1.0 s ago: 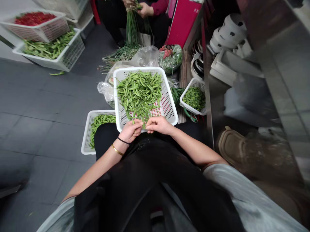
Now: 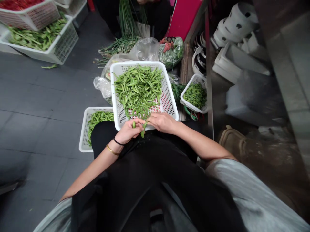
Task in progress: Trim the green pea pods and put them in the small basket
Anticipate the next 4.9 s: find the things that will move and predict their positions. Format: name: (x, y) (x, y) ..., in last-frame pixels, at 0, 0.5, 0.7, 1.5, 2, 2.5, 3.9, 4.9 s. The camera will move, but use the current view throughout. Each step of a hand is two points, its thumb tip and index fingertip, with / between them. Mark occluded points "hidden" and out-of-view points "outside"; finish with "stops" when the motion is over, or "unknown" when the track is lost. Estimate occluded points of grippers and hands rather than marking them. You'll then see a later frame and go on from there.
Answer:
bunch of green pea pods: (134, 125) (123, 119) (114, 120) (131, 124) (134, 130) (140, 132) (135, 128) (136, 128)
green pea pod: (143, 130) (136, 123) (115, 121) hidden hidden hidden hidden hidden
green pea pod: hidden hidden hidden (143, 121) (141, 131) (145, 131) hidden hidden
green pea pod: hidden hidden hidden hidden hidden hidden (147, 126) (143, 137)
left hand: (146, 128)/(146, 125) (133, 115)/(129, 118) (116, 111)/(117, 114) (141, 119)/(137, 120) (143, 127)/(141, 126) (150, 136)/(145, 136) (145, 121)/(141, 122) (148, 130)/(148, 131)
right hand: (148, 124)/(148, 123) (148, 119)/(149, 120) (158, 116)/(157, 112) (148, 124)/(146, 124) (155, 120)/(156, 121) (146, 130)/(149, 132) (150, 132)/(152, 129) (160, 120)/(161, 119)

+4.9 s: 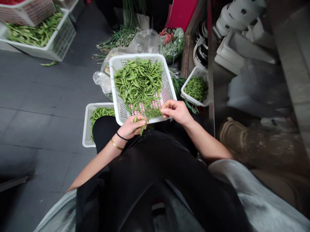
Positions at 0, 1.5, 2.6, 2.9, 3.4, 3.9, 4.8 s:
bunch of green pea pods: (136, 121) (128, 113) (137, 124) (134, 127) (142, 130) (112, 114) (133, 125)
green pea pod: hidden (147, 106) (144, 127) (140, 129) (145, 130) (113, 112) hidden
left hand: (148, 122)/(147, 123) (140, 111)/(138, 110) (148, 120)/(144, 123) (145, 122)/(144, 124) (150, 132)/(145, 133) (116, 104)/(119, 108) (143, 119)/(140, 120)
right hand: (159, 112)/(161, 112) (149, 109)/(151, 110) (146, 132)/(149, 134) (163, 109)/(160, 113) (149, 128)/(153, 130) (152, 115)/(159, 113) (148, 116)/(147, 115)

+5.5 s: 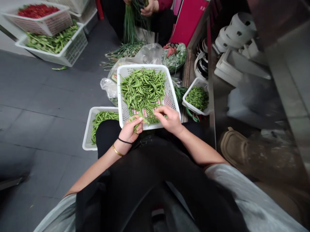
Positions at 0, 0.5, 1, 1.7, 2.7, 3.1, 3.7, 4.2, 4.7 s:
bunch of green pea pods: (135, 125) (133, 125) (116, 118) (134, 124) (137, 125) (144, 130) (124, 119) (136, 122) (138, 126)
green pea pod: (145, 121) (145, 124) (118, 117) hidden hidden hidden hidden hidden hidden
green pea pod: hidden hidden hidden (141, 117) (144, 123) (150, 129) hidden hidden hidden
green pea pod: hidden hidden hidden hidden hidden hidden (142, 112) (141, 116) (146, 129)
left hand: (143, 119)/(140, 120) (144, 125)/(142, 124) (122, 111)/(119, 116) (141, 114)/(141, 117) (145, 123)/(143, 123) (152, 133)/(149, 132) (126, 114)/(128, 110) (144, 116)/(140, 116) (149, 121)/(147, 119)
right hand: (157, 113)/(157, 116) (149, 126)/(152, 127) (160, 116)/(158, 116) (146, 113)/(142, 112) (163, 110)/(163, 107) (150, 128)/(153, 131) (147, 116)/(150, 112) (143, 120)/(146, 121) (149, 133)/(152, 136)

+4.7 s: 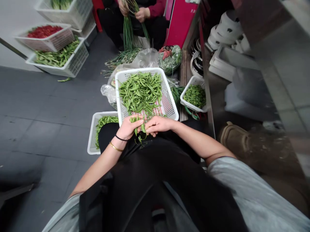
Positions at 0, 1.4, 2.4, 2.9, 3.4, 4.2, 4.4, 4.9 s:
bunch of green pea pods: (136, 126) (125, 119) (132, 125) (133, 129) (139, 131) hidden hidden hidden
green pea pod: hidden (150, 106) (140, 121) (140, 132) (143, 130) hidden hidden hidden
left hand: (145, 120)/(144, 120) (127, 112)/(129, 109) (139, 118)/(137, 118) (141, 128)/(142, 127) (146, 133)/(144, 132) unknown
right hand: (146, 132)/(149, 135) (150, 107)/(153, 107) (144, 125)/(146, 125) (153, 114)/(153, 119) (146, 131)/(151, 132) (152, 111)/(155, 112) (149, 115)/(154, 114) (150, 105)/(152, 106)

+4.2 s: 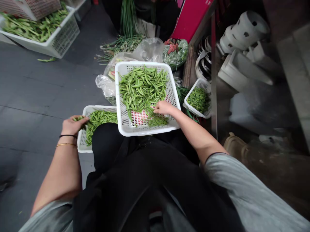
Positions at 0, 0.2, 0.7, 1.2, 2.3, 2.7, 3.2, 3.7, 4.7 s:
green pea pod: hidden hidden (151, 106) (145, 123) (151, 128) (150, 138) (153, 144) (125, 118) (136, 124)
right hand: (155, 113)/(158, 114) (150, 117)/(156, 116) (153, 106)/(154, 107) (150, 124)/(152, 125) (155, 132)/(154, 133) (170, 118)/(168, 118) (154, 136)/(155, 138) (156, 109)/(157, 110) (152, 135)/(153, 133)

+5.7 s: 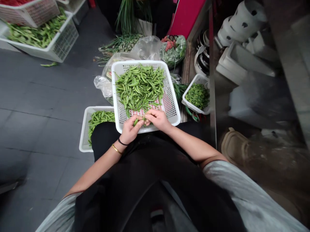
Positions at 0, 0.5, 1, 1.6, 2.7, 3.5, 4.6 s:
green pea pod: (136, 122) (133, 117) (124, 114) (132, 121) (126, 124) (119, 117) (115, 116)
green pea pod: (144, 120) (137, 122) (127, 119) hidden hidden hidden hidden
left hand: (145, 122)/(144, 123) (136, 114)/(136, 118) (128, 115)/(129, 111) (144, 120)/(143, 120) (141, 124)/(139, 122) (128, 118)/(128, 118) (130, 113)/(130, 113)
right hand: (145, 115)/(145, 120) (143, 115)/(145, 118) (156, 104)/(157, 101) (146, 130)/(150, 131) (143, 131)/(147, 134) (144, 112)/(146, 111) (146, 110)/(146, 111)

